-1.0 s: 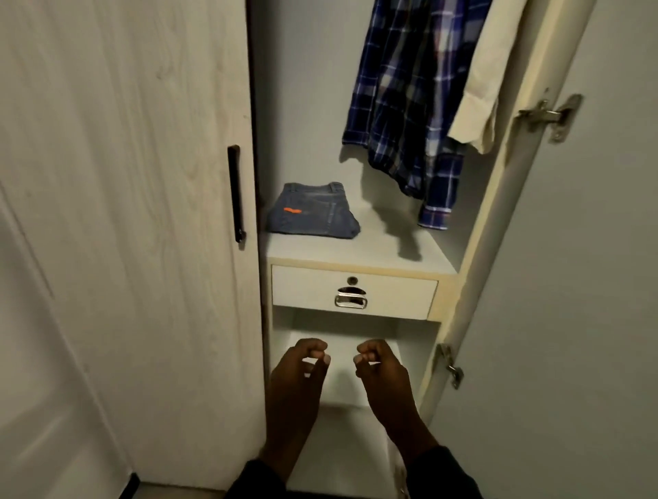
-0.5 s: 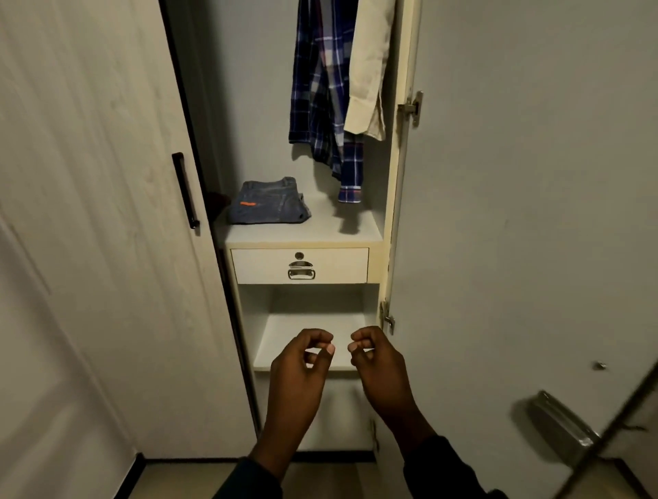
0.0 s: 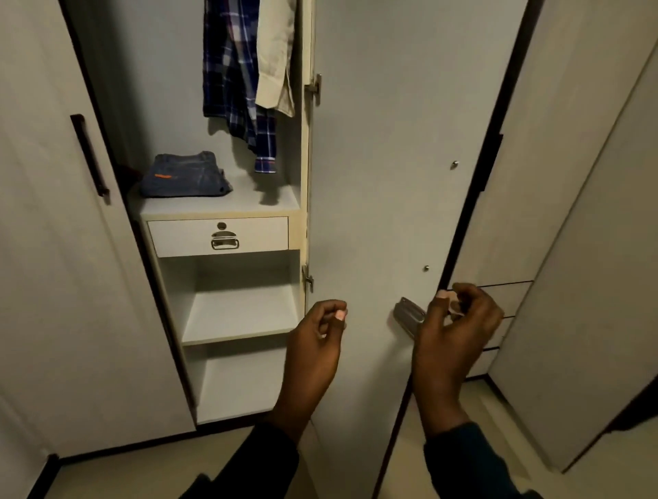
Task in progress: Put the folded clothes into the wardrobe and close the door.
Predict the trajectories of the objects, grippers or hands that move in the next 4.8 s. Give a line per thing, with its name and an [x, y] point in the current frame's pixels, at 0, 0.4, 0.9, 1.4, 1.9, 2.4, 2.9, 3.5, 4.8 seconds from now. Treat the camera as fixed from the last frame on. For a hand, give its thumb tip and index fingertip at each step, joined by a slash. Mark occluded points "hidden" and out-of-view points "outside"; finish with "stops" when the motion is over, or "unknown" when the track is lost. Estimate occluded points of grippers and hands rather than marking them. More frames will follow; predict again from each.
light wood wardrobe door with black handle and lock: [391, 216] [371, 207] [301, 215] [251, 193] [249, 179] [243, 167] [231, 160] [210, 168] hidden
left hand: [341, 311]/[348, 304] [383, 262]/[388, 248] [283, 237]/[297, 231] [133, 229]/[133, 219] [116, 203]/[74, 189] [126, 184]/[61, 157] [129, 181]/[66, 159] [132, 319]/[117, 309] unknown
right hand: [442, 292]/[450, 282] [455, 270]/[446, 261] [320, 254]/[315, 253] [134, 226]/[134, 228] [109, 195]/[118, 204] [121, 182]/[127, 189] [128, 179]/[133, 185] [151, 280]/[151, 264] outside

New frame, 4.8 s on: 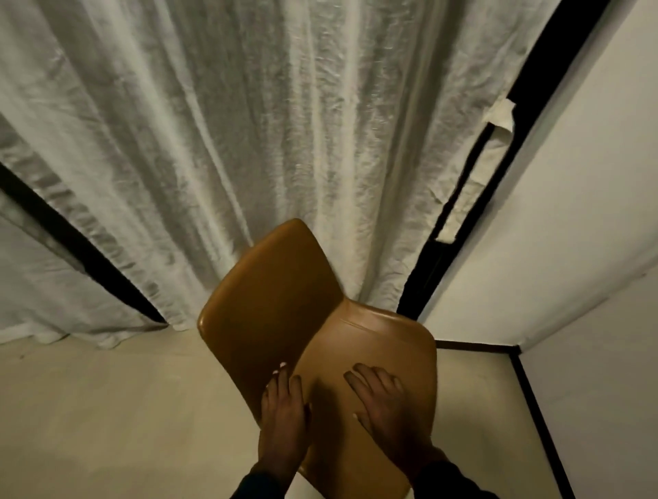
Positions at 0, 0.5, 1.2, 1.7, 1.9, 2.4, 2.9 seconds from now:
brown leather chair: [321, 350] [298, 319] [280, 292] [287, 283] [288, 284] [290, 282] [291, 289]
left hand: [307, 398]/[297, 369] [275, 353]/[236, 317] [246, 288]/[243, 244] [255, 254]/[255, 217] [252, 265]/[258, 227] [256, 261]/[258, 227] [254, 280]/[259, 243]
right hand: [354, 453]/[350, 392] [295, 327]/[263, 280] [290, 262]/[274, 228] [315, 255]/[300, 224] [324, 277]/[306, 232] [329, 251]/[305, 227] [329, 262]/[310, 238]

